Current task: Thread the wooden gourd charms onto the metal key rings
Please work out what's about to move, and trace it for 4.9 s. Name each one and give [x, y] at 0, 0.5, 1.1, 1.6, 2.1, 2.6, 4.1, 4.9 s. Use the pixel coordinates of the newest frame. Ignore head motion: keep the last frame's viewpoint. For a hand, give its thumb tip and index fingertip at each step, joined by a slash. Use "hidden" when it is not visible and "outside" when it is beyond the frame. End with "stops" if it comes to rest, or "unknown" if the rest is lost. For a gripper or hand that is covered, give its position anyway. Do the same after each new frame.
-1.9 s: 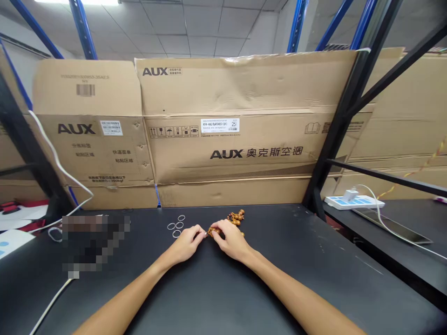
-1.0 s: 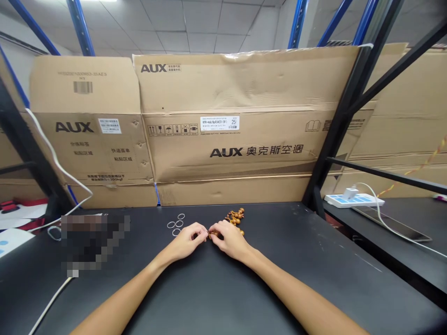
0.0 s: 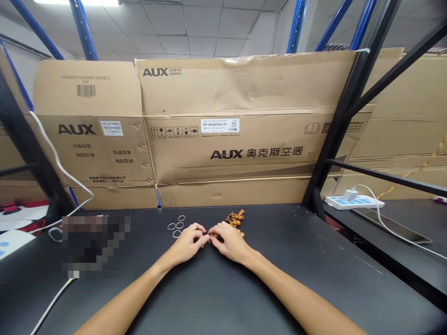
wooden gourd charm: [214, 236] [213, 236] [213, 234] [211, 236] [214, 233] [213, 233] [205, 210] [205, 210]
wooden gourd charm: [241, 234] [241, 234] [241, 234] [241, 234] [241, 234] [241, 234] [241, 234] [226, 236]
metal key ring: [207, 234] [206, 235] [207, 235] [206, 235] [207, 235] [207, 235] [197, 211] [197, 211]
metal key ring: [182, 219] [182, 219] [182, 219] [182, 219] [182, 219] [182, 219] [182, 219] [200, 228]
left hand: [208, 235]/[204, 248] [208, 236]/[205, 248] [207, 239]/[206, 244] [207, 238]/[206, 245] [208, 239]/[207, 245] [207, 236]/[206, 244] [204, 239]/[206, 229] [200, 235]/[204, 233]
right hand: [212, 237]/[209, 237] [211, 237]/[208, 237] [214, 233]/[211, 234] [212, 235]/[209, 236] [216, 231]/[213, 232] [215, 232]/[212, 233] [211, 240]/[210, 228] [231, 230]/[230, 224]

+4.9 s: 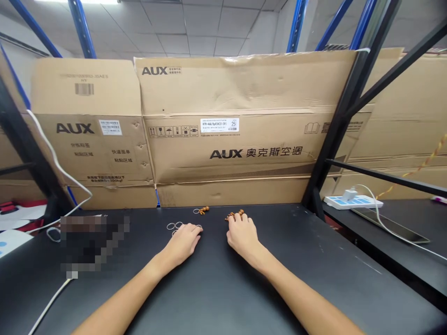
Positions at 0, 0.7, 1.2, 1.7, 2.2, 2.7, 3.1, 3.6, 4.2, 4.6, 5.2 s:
wooden gourd charm: [225, 236] [211, 238] [213, 236] [211, 232] [210, 233] [210, 233] [210, 234] [211, 233] [210, 234] [208, 235] [210, 238]
metal key ring: [199, 228] [201, 233] [203, 231] [204, 233] [204, 233] [204, 233] [204, 234] [205, 231] [206, 233] stops
left hand: [200, 235]/[204, 233] [200, 235]/[202, 238] [200, 233]/[200, 239] [205, 232]/[205, 241] [205, 231]/[204, 241] [205, 229]/[203, 240] [206, 230]/[203, 240] [206, 231]/[203, 244] [207, 234]/[205, 246] [208, 234]/[206, 244] [207, 235]/[206, 242]
right hand: [231, 230]/[229, 224] [217, 241]/[209, 236] [215, 240]/[212, 237] [212, 238]/[209, 234] [211, 239]/[209, 234] [210, 240]/[207, 237] [210, 241]/[206, 237] [213, 238]/[212, 233] [212, 238]/[210, 234] [209, 240]/[208, 236] [210, 240]/[208, 237]

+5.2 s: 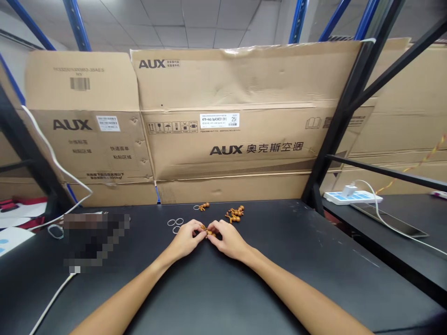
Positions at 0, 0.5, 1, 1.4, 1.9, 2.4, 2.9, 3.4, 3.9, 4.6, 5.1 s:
wooden gourd charm: [210, 234] [213, 231] [212, 232] [212, 230] [212, 230] [213, 230] [214, 231] [213, 229] [211, 233] [208, 211] [208, 211]
metal key ring: [205, 232] [207, 231] [206, 231] [206, 230] [207, 229] [206, 229] [207, 231] [206, 231] [206, 231] [200, 214] [200, 214]
left hand: [208, 231]/[206, 238] [208, 233]/[203, 242] [208, 233]/[203, 244] [209, 233]/[203, 244] [209, 233]/[205, 247] [209, 235]/[207, 245] [208, 237]/[209, 243] [206, 233]/[207, 242] [206, 237]/[205, 238] [207, 237]/[208, 226] [207, 237]/[205, 225]
right hand: [210, 236]/[209, 233] [214, 233]/[212, 230] [212, 233]/[210, 231] [212, 232]/[210, 231] [211, 232]/[209, 232] [213, 230]/[211, 230] [215, 230]/[213, 230] [215, 229]/[212, 230] [214, 231]/[213, 230] [211, 235]/[210, 224] [210, 236]/[209, 223]

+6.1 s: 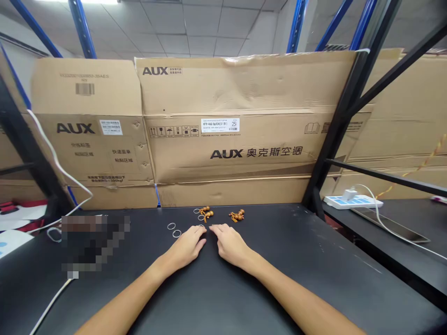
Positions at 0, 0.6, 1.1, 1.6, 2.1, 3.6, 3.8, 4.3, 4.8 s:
left hand: [204, 239]/[209, 232] [204, 237]/[204, 239] [202, 235]/[203, 240] [202, 235]/[201, 241] [201, 236]/[200, 242] [206, 233]/[206, 240] [206, 233]/[206, 240] [207, 233]/[206, 240] [205, 229]/[205, 236]
right hand: [221, 239]/[211, 228] [218, 236]/[212, 230] [217, 235]/[213, 230] [215, 238]/[213, 237] [215, 238]/[212, 238] [216, 231]/[212, 231] [213, 232]/[209, 231] [212, 236]/[208, 234] [212, 236]/[208, 231]

